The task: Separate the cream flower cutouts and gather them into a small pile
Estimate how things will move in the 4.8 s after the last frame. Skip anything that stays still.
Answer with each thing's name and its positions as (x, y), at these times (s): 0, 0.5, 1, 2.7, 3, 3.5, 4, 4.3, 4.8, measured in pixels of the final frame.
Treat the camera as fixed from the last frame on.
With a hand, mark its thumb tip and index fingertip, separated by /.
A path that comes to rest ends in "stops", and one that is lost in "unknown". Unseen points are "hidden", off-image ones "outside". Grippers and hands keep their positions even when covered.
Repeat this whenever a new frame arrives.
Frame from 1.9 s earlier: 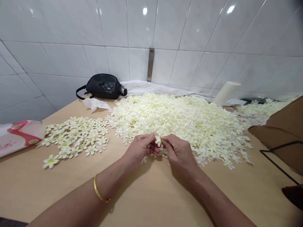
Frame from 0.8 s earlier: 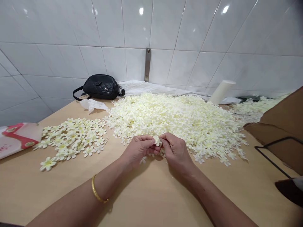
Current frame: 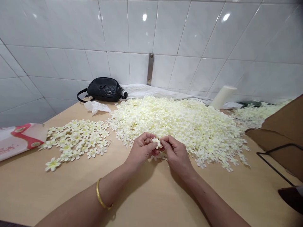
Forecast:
small stack of cream flower cutouts: (157, 143) (156, 143) (154, 144) hidden (147, 142) (161, 140) (158, 144) (159, 142) (160, 145)
right hand: (163, 141)/(160, 146) (163, 145)/(158, 147) (172, 138)/(171, 141) (146, 128)/(145, 129) (161, 132)/(159, 136) (165, 140)/(162, 142) (164, 142)/(160, 147) (164, 140)/(164, 144) (168, 138)/(166, 141)

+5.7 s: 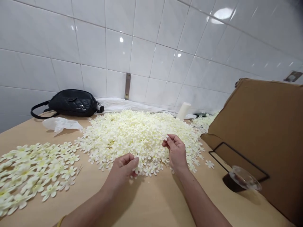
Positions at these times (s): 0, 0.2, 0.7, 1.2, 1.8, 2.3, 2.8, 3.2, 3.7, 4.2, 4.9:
right hand: (169, 137)/(167, 138) (167, 137)/(165, 137) (148, 153)/(145, 154) (144, 158)/(142, 164) (144, 159)/(141, 163) (162, 141)/(162, 146) (151, 150)/(151, 155) (150, 125)/(149, 126) (143, 153)/(140, 162) (142, 162)/(143, 164) (149, 125)/(149, 125)

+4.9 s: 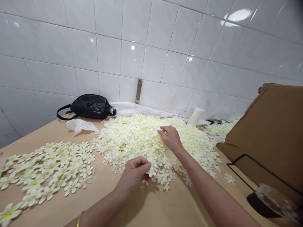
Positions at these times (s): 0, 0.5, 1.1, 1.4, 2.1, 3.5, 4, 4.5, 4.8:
left hand: (153, 163)/(149, 169) (156, 165)/(154, 170) (153, 165)/(150, 169) (154, 169)/(150, 165) (151, 175)/(148, 166) (147, 177)/(148, 170) (148, 177)/(148, 169) (151, 170)/(149, 164) (151, 165)/(147, 164)
right hand: (161, 130)/(160, 130) (156, 159)/(158, 171) (150, 131)/(148, 131) (163, 134)/(160, 133) (156, 146)/(152, 147) (141, 132)/(140, 135) (144, 135)/(143, 137) (170, 137)/(167, 135) (165, 142)/(161, 135)

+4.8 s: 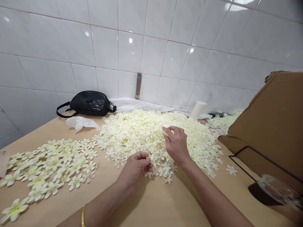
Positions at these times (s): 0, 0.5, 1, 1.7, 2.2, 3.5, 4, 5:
small stack of cream flower cutouts: (150, 161) (148, 157) (151, 157) (148, 155) (144, 155) (148, 154) stops
left hand: (152, 159)/(148, 158) (149, 153)/(147, 155) (153, 157)/(148, 156) (151, 153)/(146, 156) (147, 153)/(144, 157) (149, 152)/(148, 156) (148, 152)/(149, 155) (148, 149)/(151, 158)
right hand: (166, 136)/(161, 130) (154, 157)/(150, 161) (156, 155)/(156, 162) (166, 127)/(164, 130) (160, 145)/(158, 143) (153, 156)/(150, 161) (152, 158)/(150, 155) (154, 156)/(150, 156)

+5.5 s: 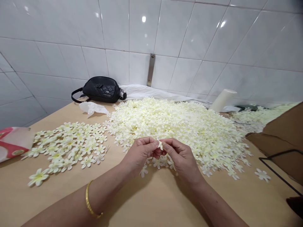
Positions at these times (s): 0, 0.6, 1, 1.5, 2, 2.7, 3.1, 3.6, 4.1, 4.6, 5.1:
left hand: (161, 142)/(159, 149) (161, 145)/(160, 146) (163, 146)/(162, 148) (161, 145)/(163, 147) (163, 146)/(165, 147) (162, 147)/(160, 148) (163, 148)/(162, 150) (162, 148)/(163, 151) (163, 149)/(162, 151) (163, 147)/(162, 148) (163, 145)/(162, 149)
right hand: (164, 144)/(160, 146) (164, 147)/(158, 144) (167, 146)/(163, 149) (166, 146)/(160, 146) (163, 148)/(156, 142) (163, 149)/(153, 146) (164, 149)/(156, 145) (164, 148)/(157, 150) (165, 150)/(158, 153) (165, 147)/(158, 148) (164, 148)/(156, 146)

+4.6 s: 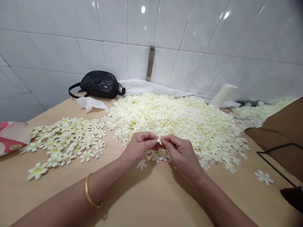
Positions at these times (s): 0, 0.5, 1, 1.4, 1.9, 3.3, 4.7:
small stack of cream flower cutouts: (159, 141) (159, 139) (158, 141) (159, 142) (157, 142) (153, 138) (150, 135)
left hand: (162, 141)/(161, 143) (161, 139)/(161, 143) (160, 142)/(162, 145) (163, 143)/(163, 145) (159, 144)/(155, 144) (154, 137)/(152, 138) (151, 136)/(150, 136)
right hand: (163, 141)/(156, 142) (163, 142)/(155, 141) (162, 142)/(155, 143) (163, 143)/(158, 147) (161, 144)/(157, 150) (188, 115)/(182, 113) (166, 107)/(163, 107)

